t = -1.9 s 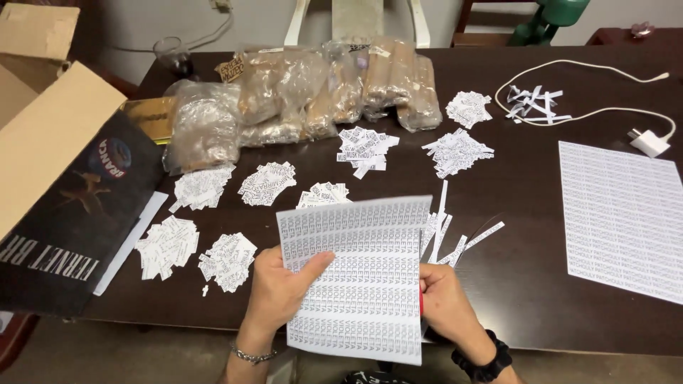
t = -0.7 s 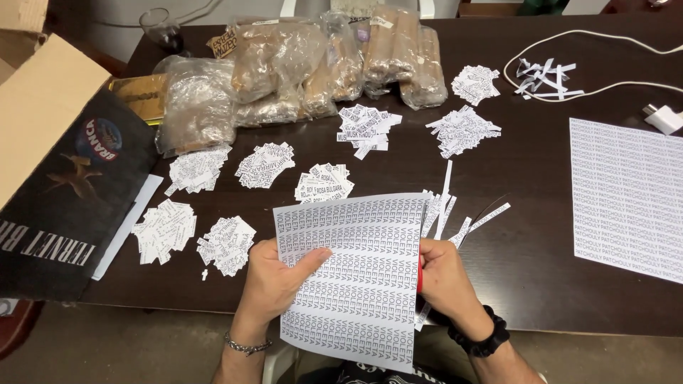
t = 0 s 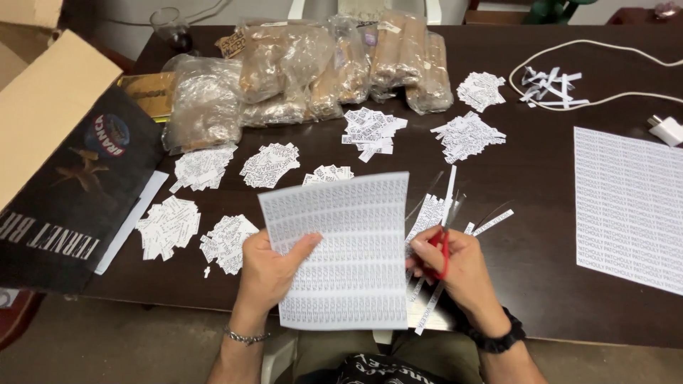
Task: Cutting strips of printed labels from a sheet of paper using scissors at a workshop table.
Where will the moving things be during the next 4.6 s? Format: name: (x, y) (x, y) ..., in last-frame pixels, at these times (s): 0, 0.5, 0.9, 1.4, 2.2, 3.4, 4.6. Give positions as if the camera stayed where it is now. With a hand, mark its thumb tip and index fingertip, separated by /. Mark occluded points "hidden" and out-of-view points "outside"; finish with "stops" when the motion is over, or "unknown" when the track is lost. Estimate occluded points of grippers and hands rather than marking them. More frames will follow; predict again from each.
paper sheet printed with VIOLETA labels: (341, 252) (314, 200) (321, 214) (321, 212) (327, 221) (334, 241) (343, 251)
red-handled scissors: (443, 239) (406, 313) (404, 309) (403, 307) (403, 302) (409, 299) (412, 294)
left hand: (315, 241)/(314, 222) (283, 196)/(277, 183) (291, 207)/(248, 250) (292, 206)/(256, 252) (300, 215)/(263, 254) (310, 228)/(306, 211) (318, 236)/(316, 213)
right hand: (413, 243)/(411, 248) (380, 340)/(380, 333) (376, 330)/(379, 329) (374, 325)/(379, 336) (372, 316)/(378, 328) (376, 311)/(372, 313) (377, 306)/(370, 297)

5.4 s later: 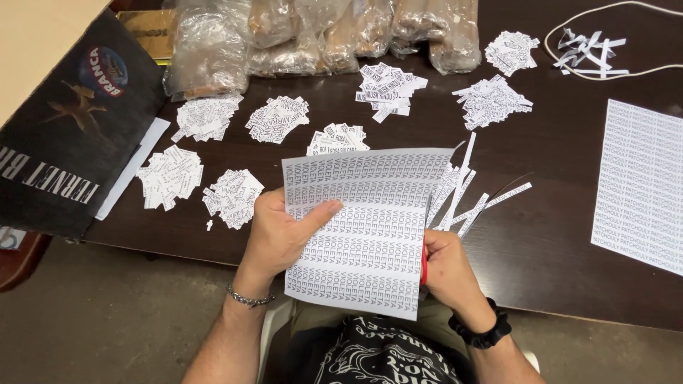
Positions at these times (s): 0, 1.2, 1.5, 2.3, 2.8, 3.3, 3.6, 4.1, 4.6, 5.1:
paper sheet printed with VIOLETA labels: (357, 230) (362, 241) (361, 251) (358, 246) (313, 149) (330, 167) (328, 167) (329, 165) stops
red-handled scissors: (425, 250) (427, 242) (432, 236) (433, 214) (434, 267) (408, 275) (407, 274) (407, 272) (409, 267) (408, 265)
left hand: (340, 204)/(341, 196) (345, 212)/(341, 214) (347, 217)/(341, 222) (345, 220)/(337, 222) (287, 144)/(280, 127) (308, 159)/(303, 151) (307, 161)/(300, 157) (307, 159)/(286, 189) (313, 164)/(304, 169) (323, 175)/(303, 147)
right hand: (378, 259)/(385, 247) (378, 244)/(387, 235) (383, 242)/(394, 232) (404, 222)/(414, 235) (407, 288)/(400, 282) (378, 293)/(379, 290) (378, 290)/(379, 289) (376, 286)/(381, 295) (377, 283)/(382, 289) (375, 276)/(380, 289)

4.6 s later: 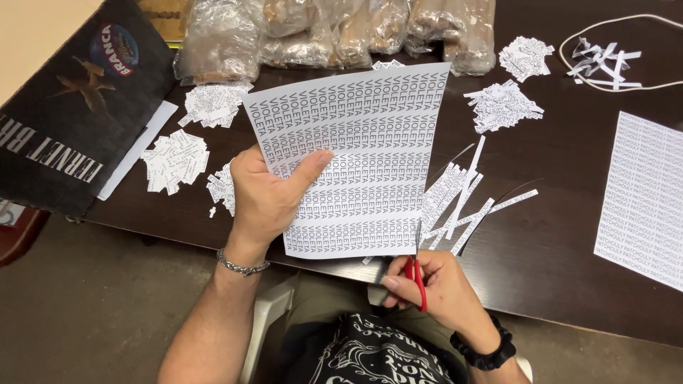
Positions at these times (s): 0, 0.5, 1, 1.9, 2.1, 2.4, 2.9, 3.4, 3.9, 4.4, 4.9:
paper sheet printed with VIOLETA labels: (349, 164) (349, 159) (351, 170) (357, 184) (356, 184) (363, 195) (363, 200) (368, 215) (367, 219) (369, 226) (372, 237)
red-handled scissors: (415, 267) (414, 264) (418, 263) (424, 259) (421, 259) (427, 257) (426, 259) (431, 253) (430, 247) (433, 243) (438, 239)
left hand: (328, 156)/(318, 160) (337, 168)/(318, 138) (339, 173)/(320, 161) (344, 187)/(328, 157) (344, 186)/(329, 159) (350, 191)/(338, 170) (351, 195)/(339, 176) (356, 205)/(345, 184) (354, 211)/(346, 185) (357, 218)/(353, 196) (362, 226)/(356, 205)
right hand: (382, 280)/(386, 287) (380, 273)/(384, 287) (384, 273)/(386, 285) (385, 271)/(380, 267) (387, 269)/(380, 269) (387, 273)/(390, 262) (383, 265)/(386, 258) (381, 257)/(391, 251) (386, 257)/(393, 248) (388, 248)/(396, 242) (389, 245)/(402, 234)

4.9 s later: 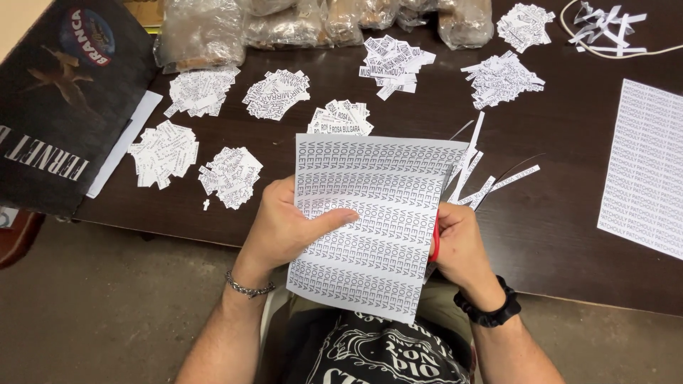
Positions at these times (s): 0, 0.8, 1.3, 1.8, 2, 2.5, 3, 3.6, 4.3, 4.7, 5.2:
paper sheet printed with VIOLETA labels: (367, 224) (369, 233) (357, 200) (327, 111) (330, 123) (333, 129) (338, 135) (344, 143) (351, 154) (358, 171) (363, 179)
red-handled scissors: (437, 222) (445, 213) (463, 186) (414, 256) (412, 251) (413, 250) (415, 248) (416, 244) (421, 243) (426, 240) (426, 235)
left hand: (357, 214)/(350, 192) (362, 216)/(351, 199) (350, 195)/(338, 176) (312, 123)/(252, 165) (322, 133)/(301, 109) (326, 139)/(305, 122) (330, 146)/(310, 122) (336, 153)/(314, 138) (342, 164)/(326, 135) (346, 175)/(331, 139) (348, 180)/(337, 148)
right hand: (386, 231)/(399, 219) (394, 218)/(408, 209) (421, 191)/(426, 198) (387, 283)/(386, 271) (384, 276)/(385, 267) (381, 269)/(388, 273) (382, 268)/(388, 273) (381, 259)/(387, 271) (385, 256)/(393, 268) (385, 256)/(380, 249) (387, 253)/(386, 251)

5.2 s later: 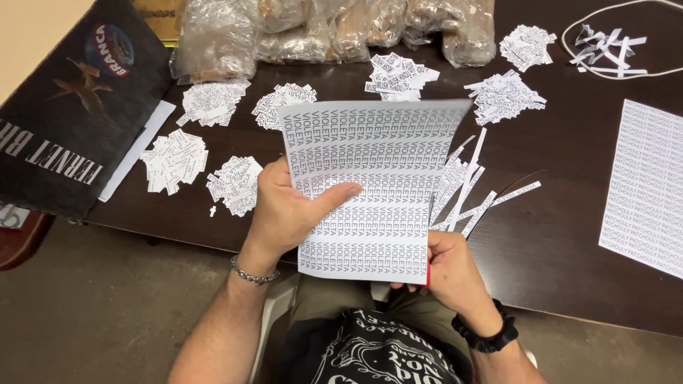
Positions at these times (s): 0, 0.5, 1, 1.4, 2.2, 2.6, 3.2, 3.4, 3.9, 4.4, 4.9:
paper sheet printed with VIOLETA labels: (368, 191) (368, 195) (371, 210) (369, 212) (372, 228) (372, 230) (375, 239) (374, 238) (359, 215) (338, 132) (348, 149)
red-handled scissors: (429, 247) (429, 248) (432, 243) (429, 246) (434, 235) (432, 234) (438, 230) (439, 227) (461, 200) (413, 273) (413, 266)
left hand: (354, 191)/(344, 160) (359, 192)/(345, 170) (361, 205)/(350, 183) (362, 206)/(349, 185) (369, 219)/(356, 202) (365, 222)/(354, 202) (371, 227)/(360, 207) (373, 228)/(359, 210) (365, 208)/(344, 197) (330, 140)/(312, 115) (341, 155)/(321, 140)
right hand: (390, 265)/(389, 262) (389, 257)/(391, 242) (382, 253)/(388, 237) (394, 254)/(398, 242) (386, 243)/(394, 230) (391, 242)/(398, 233) (389, 232)/(398, 224) (387, 228)/(399, 227) (426, 202)/(424, 204) (386, 298)/(387, 289) (386, 284)/(388, 282)

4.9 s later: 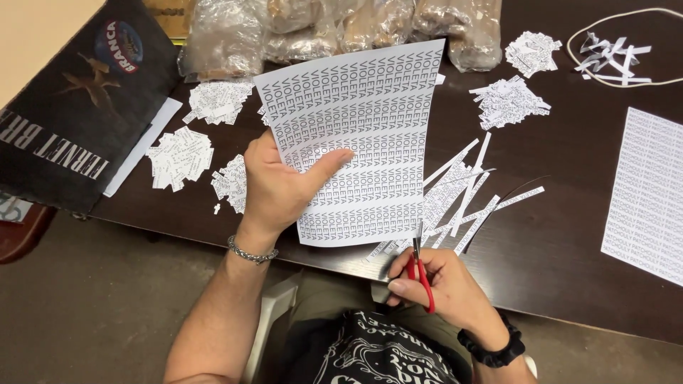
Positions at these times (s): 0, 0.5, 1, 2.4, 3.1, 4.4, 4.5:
paper sheet printed with VIOLETA labels: (355, 147) (354, 145) (362, 153) (371, 164) (373, 179) (377, 208) (376, 207)
red-handled scissors: (416, 267) (419, 263) (422, 262) (427, 257) (430, 252) stops
left hand: (348, 153)/(329, 138) (348, 153)/(322, 147) (357, 160)/(335, 134) (364, 171)/(347, 138) (367, 183)/(350, 151) (373, 203)/(360, 183) (373, 204)/(359, 184)
right hand: (389, 284)/(391, 282) (388, 279)/(392, 284) (387, 279)/(394, 285) (390, 267)/(386, 265) (402, 264)/(390, 266) (388, 253)/(393, 243) (400, 256)/(403, 248)

